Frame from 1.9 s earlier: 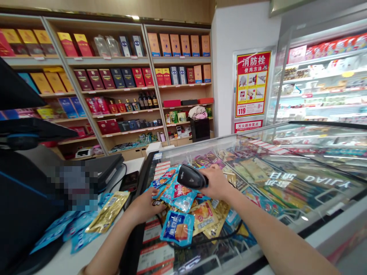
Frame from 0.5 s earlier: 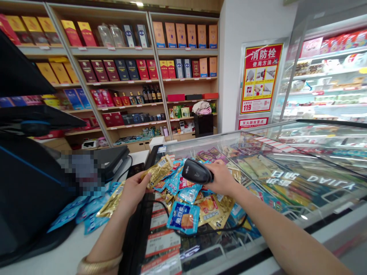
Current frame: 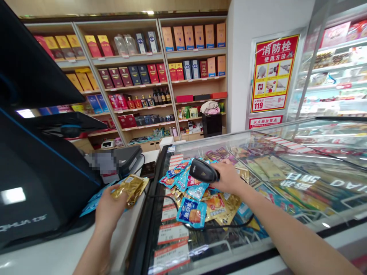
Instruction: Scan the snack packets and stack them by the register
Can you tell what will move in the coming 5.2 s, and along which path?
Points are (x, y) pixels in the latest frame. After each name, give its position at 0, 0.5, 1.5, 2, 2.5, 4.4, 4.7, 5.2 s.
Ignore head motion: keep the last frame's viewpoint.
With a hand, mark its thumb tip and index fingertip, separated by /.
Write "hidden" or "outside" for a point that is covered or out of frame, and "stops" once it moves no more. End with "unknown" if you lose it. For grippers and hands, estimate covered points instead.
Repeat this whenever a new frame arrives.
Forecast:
gold snack packet: (128, 187) (134, 188) (132, 194) stops
blue snack packet: (168, 180) (168, 180) (173, 177) (172, 176) (169, 170) hidden (99, 198) (96, 201)
left hand: (125, 189)/(119, 187) (134, 191)/(126, 185) (185, 190)/(182, 178) (165, 170)/(167, 170) (167, 174)/(164, 166) unknown

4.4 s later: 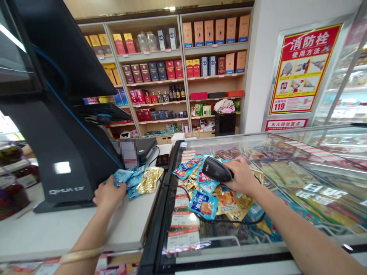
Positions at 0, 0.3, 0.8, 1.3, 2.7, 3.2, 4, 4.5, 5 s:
black barcode scanner: (216, 170) (218, 167) (218, 163) (219, 162) (214, 169) (216, 168) (217, 167) (219, 162) (220, 161)
blue snack packet with dark label: (203, 204) (203, 204) (203, 202) (201, 203) (187, 165) (182, 164) (129, 174) (121, 178) (121, 178)
blue snack packet: (206, 180) (206, 180) (206, 180) (206, 180) (206, 180) (206, 180) (206, 180) (206, 180) (199, 173)
right hand: (220, 179)/(219, 172) (222, 178)/(220, 170) (223, 174)/(221, 166) (222, 172)/(224, 166) (219, 179)/(221, 172) (220, 179)/(221, 172) (221, 177)/(222, 170) (223, 172)/(223, 164) (223, 172)/(224, 165)

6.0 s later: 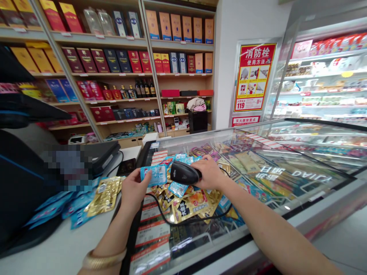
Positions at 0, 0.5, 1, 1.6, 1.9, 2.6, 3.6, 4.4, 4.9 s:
black barcode scanner: (185, 173) (185, 172) (187, 170) (188, 170) (189, 166) (191, 161) (181, 178) (179, 183) (184, 175)
blue snack packet: (154, 175) (154, 175) (118, 174) (65, 197) (75, 190) (50, 207) (50, 207) (50, 207) hidden
blue snack packet: (178, 189) (178, 189) (178, 189) (178, 189) (178, 189) (180, 182) (154, 170) (156, 173) (82, 181)
left hand: (152, 172)/(150, 172) (151, 172)/(149, 173) (115, 172)/(112, 175) (63, 193)/(53, 199) (86, 185)/(80, 181) (181, 191)/(174, 179) (158, 179)/(147, 164) (159, 182)/(154, 164) (95, 184)/(70, 180)
right hand: (191, 182)/(190, 175) (191, 182)/(190, 175) (192, 180)/(192, 174) (192, 180)/(192, 172) (194, 176)/(191, 167) (196, 171)/(195, 164) (188, 186)/(185, 177) (189, 190)/(184, 180) (192, 184)/(188, 176)

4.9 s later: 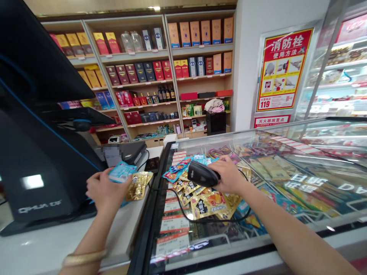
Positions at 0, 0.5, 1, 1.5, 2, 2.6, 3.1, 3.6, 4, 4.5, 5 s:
black barcode scanner: (202, 174) (206, 169) (206, 167) (205, 168) stops
blue snack packet: (122, 172) (113, 178) (101, 187) (101, 187) (101, 187) (101, 187) (101, 187) hidden hidden hidden hidden
blue snack packet: (173, 174) (173, 174) (175, 172) (177, 167) (177, 169) (177, 171) (154, 164) (136, 171) (121, 176) (101, 186) (101, 186)

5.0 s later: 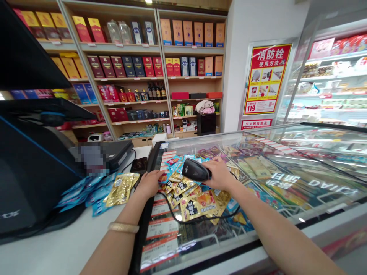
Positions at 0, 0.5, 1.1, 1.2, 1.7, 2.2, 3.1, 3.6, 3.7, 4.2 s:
black barcode scanner: (196, 170) (195, 170) (193, 173) (193, 173) (194, 173) (195, 171) (197, 166) (198, 165) (198, 165) (200, 159)
blue snack packet: (164, 176) (157, 171) (160, 169) (160, 169) (160, 169) (104, 170) (101, 176) (98, 180) (88, 187) (88, 187)
left hand: (154, 184)/(166, 173) (152, 170)/(154, 166) (156, 166)/(152, 159) (156, 165)/(152, 159) (157, 166)/(152, 160) (99, 173)/(95, 168) (96, 178)/(92, 175) (85, 167)/(84, 161) (81, 167)/(81, 161) (164, 166)/(161, 160)
right hand: (199, 180)/(201, 173) (200, 180)/(201, 173) (199, 183)/(199, 176) (199, 182)/(199, 176) (199, 182)/(200, 177) (200, 180)/(199, 173) (201, 176)/(202, 169) (203, 175)/(203, 168) (204, 174)/(203, 168) (204, 169)/(205, 164)

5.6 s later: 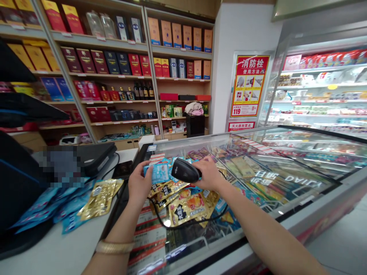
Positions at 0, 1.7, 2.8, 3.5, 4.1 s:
black barcode scanner: (185, 170) (188, 168) (191, 161) (187, 168) (187, 168)
blue snack packet: (159, 173) hidden (42, 203) stops
blue snack packet: hidden (173, 174) (172, 169) (162, 164) (162, 164)
right hand: (191, 181)/(190, 173) (193, 177)/(192, 171) (195, 171)/(195, 165) (191, 178)/(192, 171) (192, 177)/(193, 171)

